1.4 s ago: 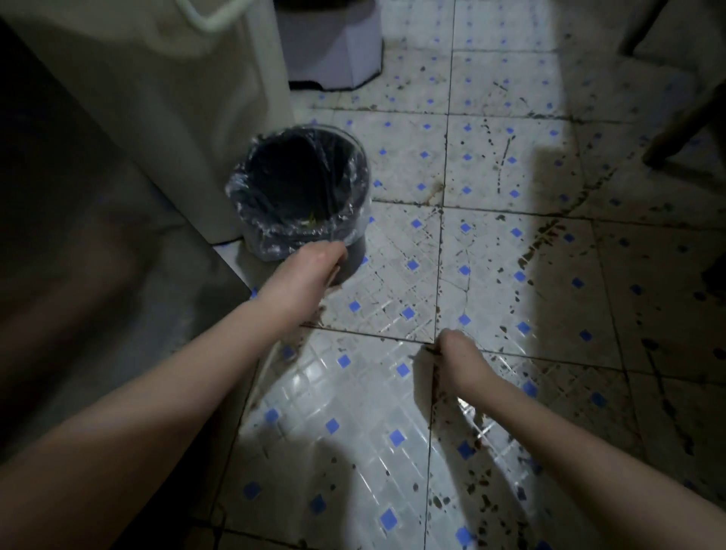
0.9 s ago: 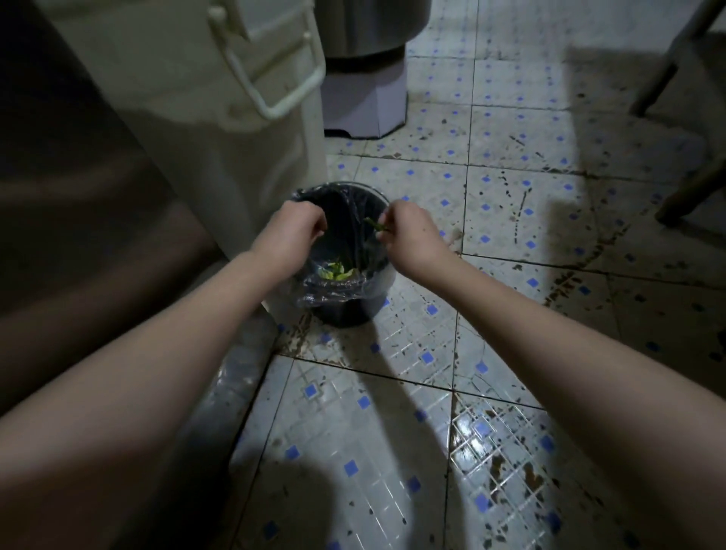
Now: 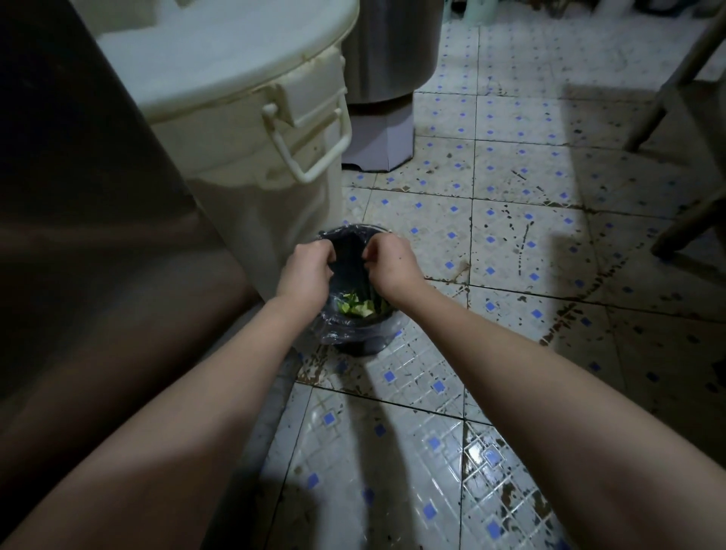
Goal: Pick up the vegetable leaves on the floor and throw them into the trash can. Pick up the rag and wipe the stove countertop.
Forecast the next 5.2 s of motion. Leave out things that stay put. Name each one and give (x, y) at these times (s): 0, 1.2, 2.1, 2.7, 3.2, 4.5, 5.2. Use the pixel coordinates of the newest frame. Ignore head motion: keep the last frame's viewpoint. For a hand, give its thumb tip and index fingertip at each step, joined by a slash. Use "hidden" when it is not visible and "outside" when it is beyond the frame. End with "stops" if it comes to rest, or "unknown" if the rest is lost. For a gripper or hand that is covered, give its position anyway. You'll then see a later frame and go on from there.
left hand: (323, 272)/(330, 262) (314, 279)/(313, 264) (320, 291)/(319, 269) (377, 165)/(380, 129) unknown
right hand: (373, 263)/(363, 260) (340, 279)/(342, 268) (379, 287)/(369, 271) (562, 171)/(519, 136) unknown

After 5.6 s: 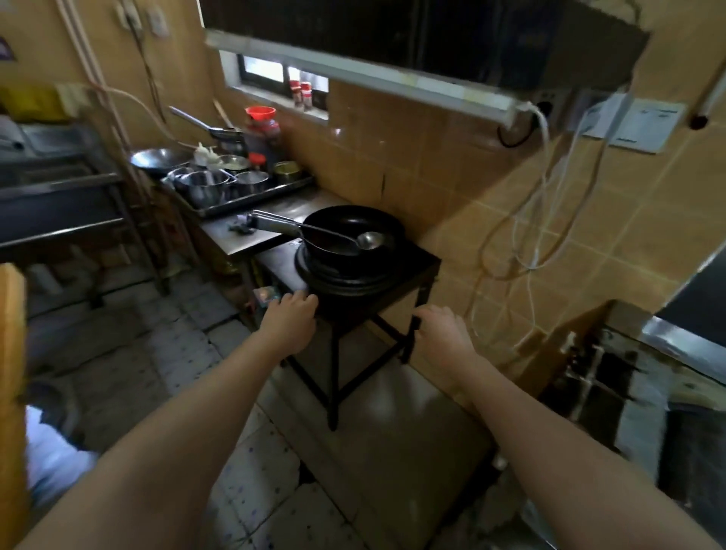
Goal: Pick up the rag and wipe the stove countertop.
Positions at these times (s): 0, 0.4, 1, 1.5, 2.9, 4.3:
crumpled dark gray rag: (242, 226) (242, 226) (242, 226) (242, 226) (239, 222) (103, 182)
left hand: (312, 316)/(312, 304) (195, 266)/(193, 255) (143, 242)/(142, 237) (145, 210)/(144, 207) (170, 210)/(171, 211) (26, 184)/(27, 186)
right hand: (425, 326)/(412, 310) (304, 270)/(298, 256) (226, 243)/(223, 233) (205, 211)/(199, 204) (237, 228)/(240, 221) (116, 189)/(102, 184)

